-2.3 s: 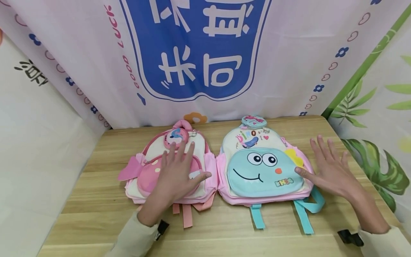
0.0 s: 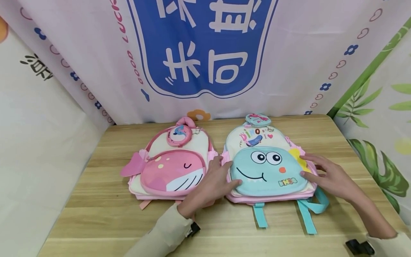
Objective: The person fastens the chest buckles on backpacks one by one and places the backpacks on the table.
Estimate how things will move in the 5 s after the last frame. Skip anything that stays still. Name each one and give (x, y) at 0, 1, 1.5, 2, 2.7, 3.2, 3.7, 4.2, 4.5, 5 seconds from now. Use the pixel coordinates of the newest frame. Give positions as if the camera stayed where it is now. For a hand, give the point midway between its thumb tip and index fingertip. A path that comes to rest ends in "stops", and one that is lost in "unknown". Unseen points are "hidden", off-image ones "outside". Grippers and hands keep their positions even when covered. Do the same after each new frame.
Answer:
pink and teal dinosaur backpack: (266, 164) (273, 162) (276, 162) (275, 158) (265, 157) (265, 156) (257, 151) (255, 150) (253, 149) (249, 147)
left hand: (231, 171) (240, 167) (242, 166) (239, 156) (230, 153) (231, 149) (226, 135) (228, 135) (227, 135) (229, 128)
right hand: (294, 165) (299, 165) (303, 165) (298, 162) (288, 162) (286, 162) (277, 162) (272, 161) (269, 160) (262, 159)

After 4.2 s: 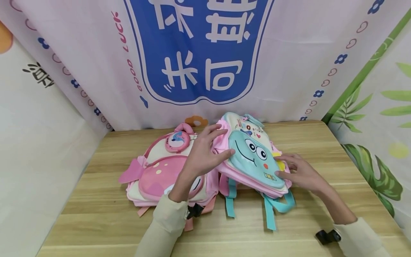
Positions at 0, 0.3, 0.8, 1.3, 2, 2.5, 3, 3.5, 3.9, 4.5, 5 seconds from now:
pink and teal dinosaur backpack: (251, 155) (249, 154) (246, 152) (242, 151) (242, 150) (243, 149) (251, 150) (261, 149) (274, 147) (285, 149) (285, 149)
left hand: (225, 141) (223, 140) (226, 133) (229, 129) (241, 123) (246, 121) (257, 122) (279, 130) (292, 140) (274, 146) (247, 149)
right hand: (268, 166) (265, 165) (258, 164) (252, 165) (248, 165) (245, 165) (259, 152) (287, 127) (307, 122) (315, 127) (319, 130)

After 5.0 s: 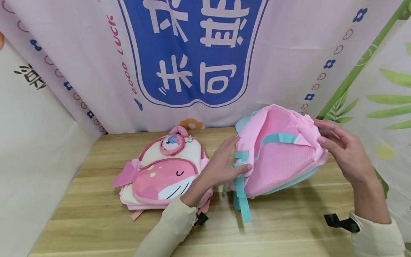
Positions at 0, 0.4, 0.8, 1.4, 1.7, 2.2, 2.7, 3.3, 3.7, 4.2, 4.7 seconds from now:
pink and teal dinosaur backpack: (278, 151) (268, 155) (269, 159) (265, 163) (263, 165) (261, 167) (262, 167) (261, 167) stops
left hand: (241, 150) (230, 161) (228, 166) (230, 173) (228, 175) (228, 177) (231, 172) (234, 175) (226, 174) stops
right hand: (310, 132) (299, 140) (300, 148) (293, 161) (289, 167) (288, 171) (274, 160) (244, 165) (237, 170) (235, 174) (249, 174)

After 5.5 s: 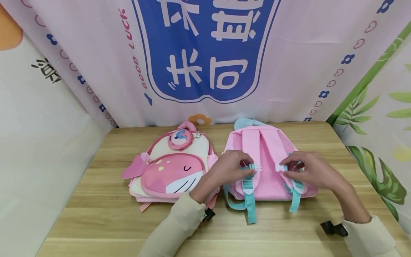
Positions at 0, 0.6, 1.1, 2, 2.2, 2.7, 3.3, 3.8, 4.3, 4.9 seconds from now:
left hand: (249, 169) (259, 169) (261, 168) (265, 166) (265, 168) (265, 171) (262, 174) (254, 169) (216, 159) (173, 155)
right hand: (276, 172) (273, 170) (272, 169) (271, 166) (273, 167) (272, 172) (270, 174) (265, 173) (246, 165) (220, 166)

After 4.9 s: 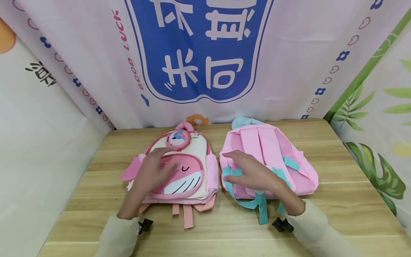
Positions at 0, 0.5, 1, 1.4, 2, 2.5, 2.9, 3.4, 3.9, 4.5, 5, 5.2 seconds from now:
pink and cream whale backpack: (173, 168) (173, 168) (173, 168) (173, 168) (173, 168) (168, 165) (165, 162) (159, 161) (158, 154) (155, 152) (157, 151) (159, 150)
left hand: (170, 156) (142, 158) (135, 162) (135, 165) (134, 164) (127, 155) (123, 149) (116, 144) (121, 130) (125, 123) (137, 119) (143, 118)
right hand: (218, 166) (205, 169) (195, 173) (192, 176) (192, 177) (191, 174) (190, 174) (185, 174) (184, 172) (179, 172) (175, 173) (175, 172)

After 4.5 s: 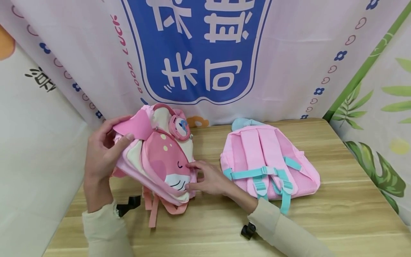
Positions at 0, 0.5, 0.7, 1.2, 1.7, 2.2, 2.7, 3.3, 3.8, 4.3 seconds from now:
pink and cream whale backpack: (156, 155) (158, 154) (160, 153) (165, 154) (173, 154) (184, 155) (194, 154) (202, 155) stops
left hand: (126, 127) (138, 123) (144, 122) (150, 122) (166, 125) (186, 129) (200, 134) (199, 141) (175, 144) (162, 158)
right hand: (180, 175) (176, 175) (176, 175) (182, 170) (194, 147) (200, 136) (207, 131) (212, 132) (219, 138) (225, 142)

